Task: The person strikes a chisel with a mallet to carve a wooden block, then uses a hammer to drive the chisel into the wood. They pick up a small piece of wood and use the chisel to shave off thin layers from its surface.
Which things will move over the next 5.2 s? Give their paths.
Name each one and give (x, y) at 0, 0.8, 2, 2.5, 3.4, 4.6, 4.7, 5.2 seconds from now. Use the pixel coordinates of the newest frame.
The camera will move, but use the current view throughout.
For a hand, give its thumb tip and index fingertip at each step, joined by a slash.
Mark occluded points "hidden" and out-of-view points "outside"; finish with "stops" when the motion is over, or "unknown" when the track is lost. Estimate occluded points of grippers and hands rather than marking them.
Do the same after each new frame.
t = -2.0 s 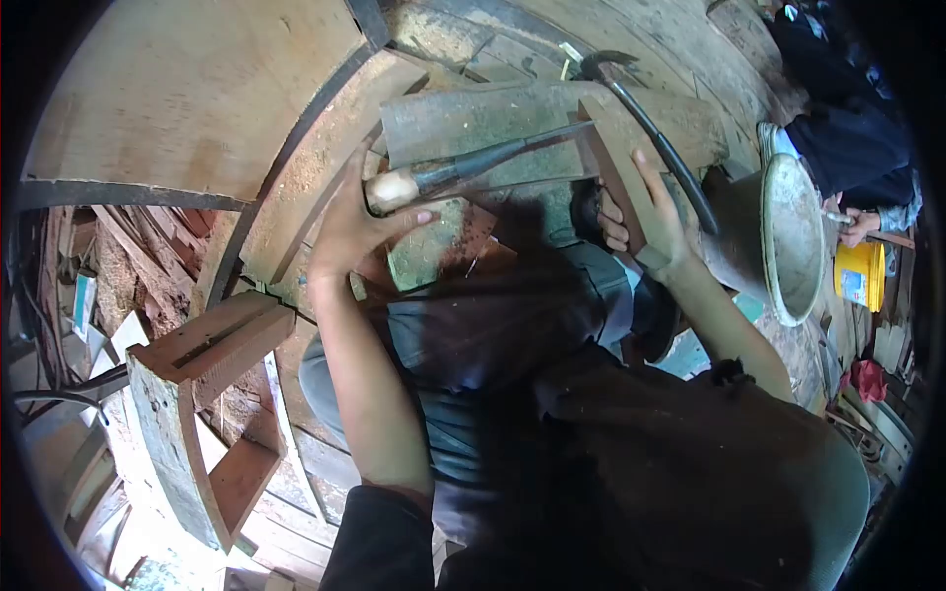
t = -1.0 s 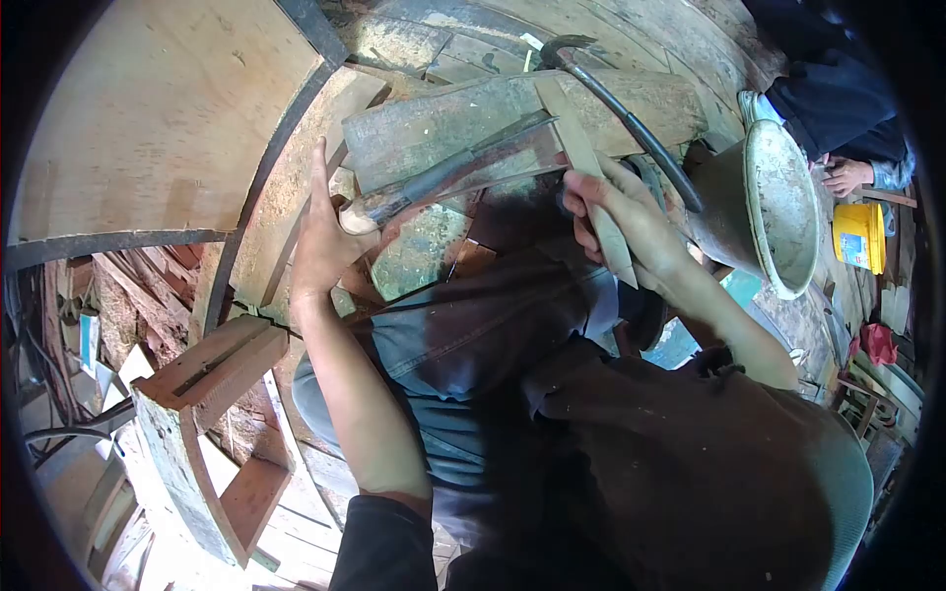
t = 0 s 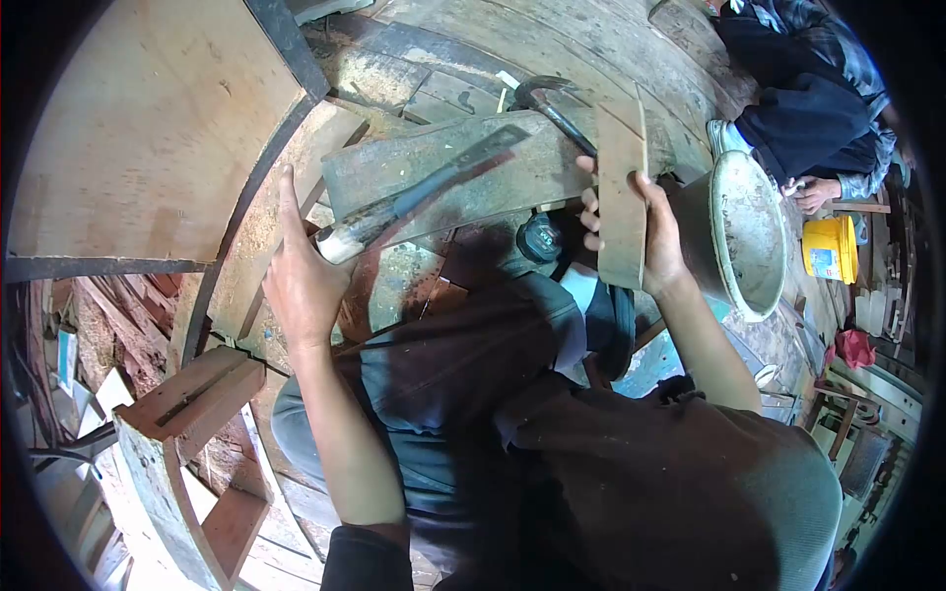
wooden-handled chisel: (417, 194) (382, 179) (371, 183) stops
flat wooden block with pencil marks: (621, 192) (574, 229) (479, 227) (486, 242) (513, 241) (482, 178) (481, 181) (472, 192)
left hand: (358, 243)/(283, 170) (325, 234)/(276, 179) (432, 213)/(411, 181) (422, 242)/(396, 170) (466, 326)/(482, 283) (425, 272)/(422, 209) (425, 271)/(421, 206) (409, 251)/(395, 184)
right hand: (645, 168)/(585, 161) (602, 200)/(523, 220) (542, 246)/(527, 197) (577, 203)/(575, 168) (588, 222)/(578, 201) (576, 192)/(560, 152) (576, 200)/(562, 160) (566, 221)/(556, 171)

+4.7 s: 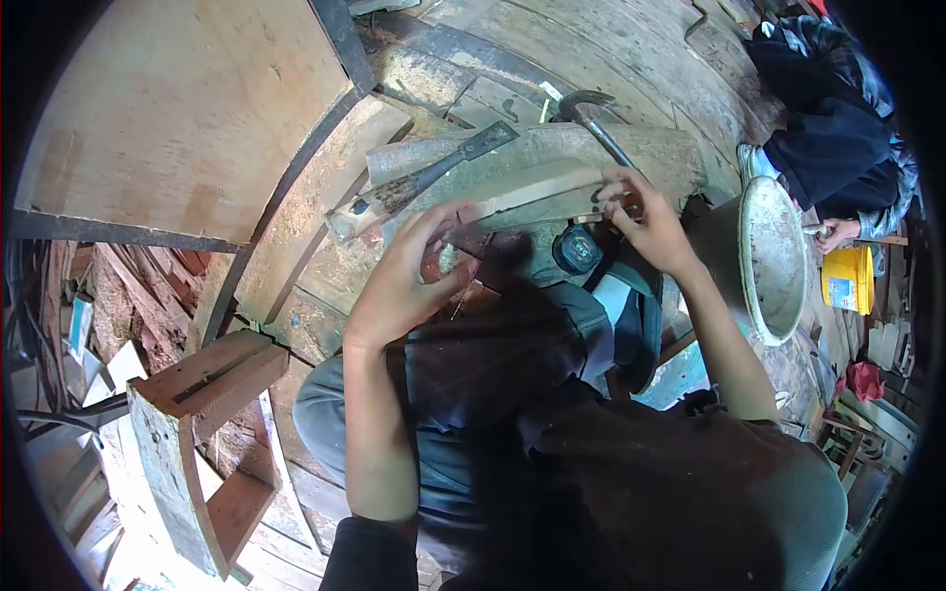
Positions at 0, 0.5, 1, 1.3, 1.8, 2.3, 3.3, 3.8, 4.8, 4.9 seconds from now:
wooden-handled chisel: (420, 180) (420, 180) (417, 183) (406, 167) (478, 199) (506, 247) (513, 244) (517, 243) (537, 240) (534, 240)
left hand: (469, 271)/(470, 207) (454, 249)/(447, 183) (372, 242)/(321, 181) (372, 218)/(308, 156) (480, 275)/(390, 189) (518, 299)/(444, 179) unknown
right hand: (614, 214)/(603, 174) (603, 234)/(597, 184) (614, 239)/(611, 197) (610, 243)/(607, 201) (623, 226)/(642, 163) (542, 286)/(549, 205) (547, 283)/(546, 219) (559, 270)/(550, 216) (550, 290)/(549, 216) (552, 293)/(549, 217)

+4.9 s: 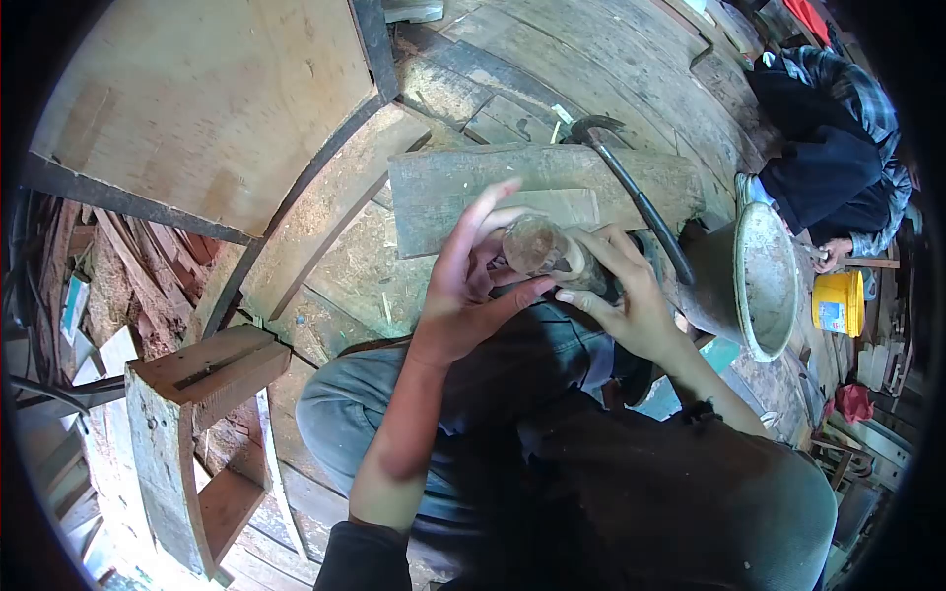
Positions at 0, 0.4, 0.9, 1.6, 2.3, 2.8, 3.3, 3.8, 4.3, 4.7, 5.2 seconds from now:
wooden-handled chisel: (550, 251) (545, 260) (559, 281) (557, 278) (570, 283) (582, 263) (565, 274) (575, 286) stops
left hand: (548, 288)/(503, 177) (553, 292)/(517, 187) (576, 331)/(541, 205) (574, 327)/(539, 201) (582, 324)/(561, 225) (566, 276)/(528, 200) (587, 301)/(554, 209) (589, 323)/(568, 217) stops
right hand: (565, 301)/(566, 230) (580, 284)/(590, 221) (597, 307)/(595, 240) (605, 300)/(593, 248) (613, 300)/(615, 246) (684, 239)/(700, 181) (605, 283)/(604, 229) (612, 297)/(608, 252) (619, 299)/(609, 270) (627, 296)/(619, 261) (618, 294)/(618, 256)

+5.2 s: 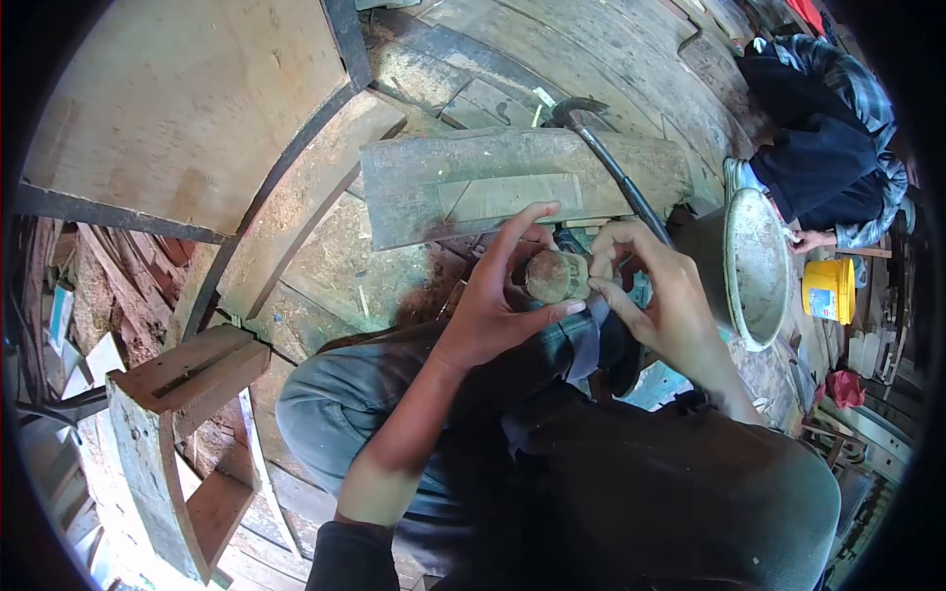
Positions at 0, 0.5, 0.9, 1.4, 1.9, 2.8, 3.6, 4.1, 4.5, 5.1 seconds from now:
wooden-handled chisel: (559, 276) (559, 282) (560, 283) (561, 282) (572, 275) (552, 275) (577, 284) (573, 294) (571, 299) (571, 305)
left hand: (573, 313)/(550, 205) (572, 323)/(550, 206) (571, 321)/(550, 206) (573, 324)/(550, 203) (542, 310)/(549, 199) (553, 312)/(534, 201) (546, 315)/(558, 218) (539, 298)/(545, 221) (539, 290)/(544, 240) (535, 287)/(540, 236)
right hand: (601, 285)/(601, 245) (602, 289)/(600, 246) (602, 295)/(598, 258) (596, 293)/(598, 260) (577, 313)/(571, 250) (576, 288)/(581, 256) (577, 315)/(571, 256) (569, 327)/(569, 268) (568, 331)/(564, 274) (572, 333)/(560, 275)

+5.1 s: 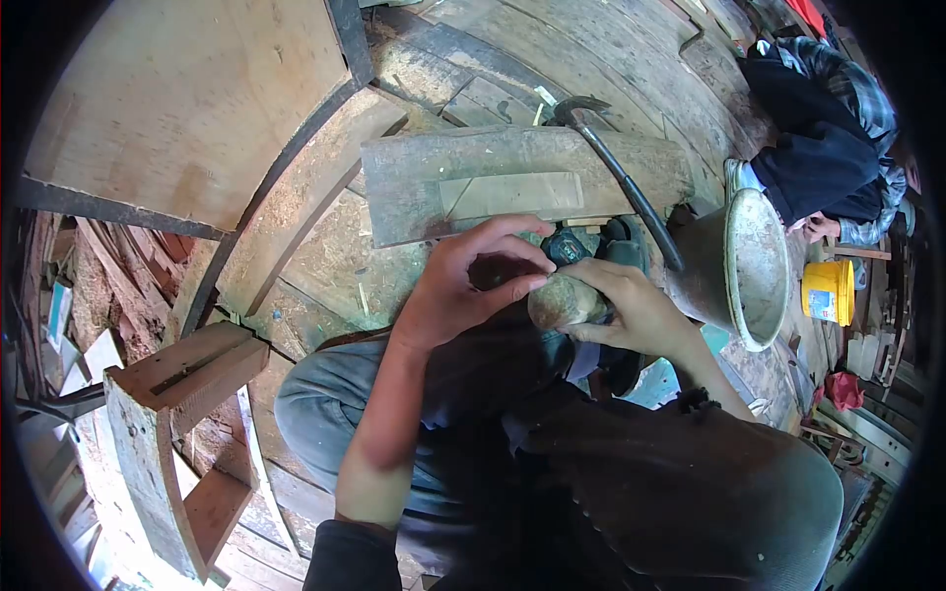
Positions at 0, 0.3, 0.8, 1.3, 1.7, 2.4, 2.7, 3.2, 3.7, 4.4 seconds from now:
wooden-handled chisel: (572, 303) (571, 303) (571, 307) (568, 311) (569, 322) (559, 320) (560, 312) (573, 285) (579, 287) (710, 234)
left hand: (537, 285)/(542, 234) (536, 291)/(546, 238) (531, 294)/(558, 248) (535, 297)/(553, 255) (534, 304)/(556, 248) (528, 306)/(544, 278) (532, 303)/(555, 249) (558, 309)/(580, 252) (569, 309)/(580, 256) (464, 226)/(434, 159)
right hand: (573, 331)/(561, 273) (574, 332)/(560, 278) (574, 335)/(559, 282) (570, 335)/(554, 282) (568, 346)/(550, 296) (560, 340)/(548, 290) (559, 332)/(552, 280) (565, 306)/(571, 253) (564, 308)/(575, 256) (683, 221)/(693, 199)

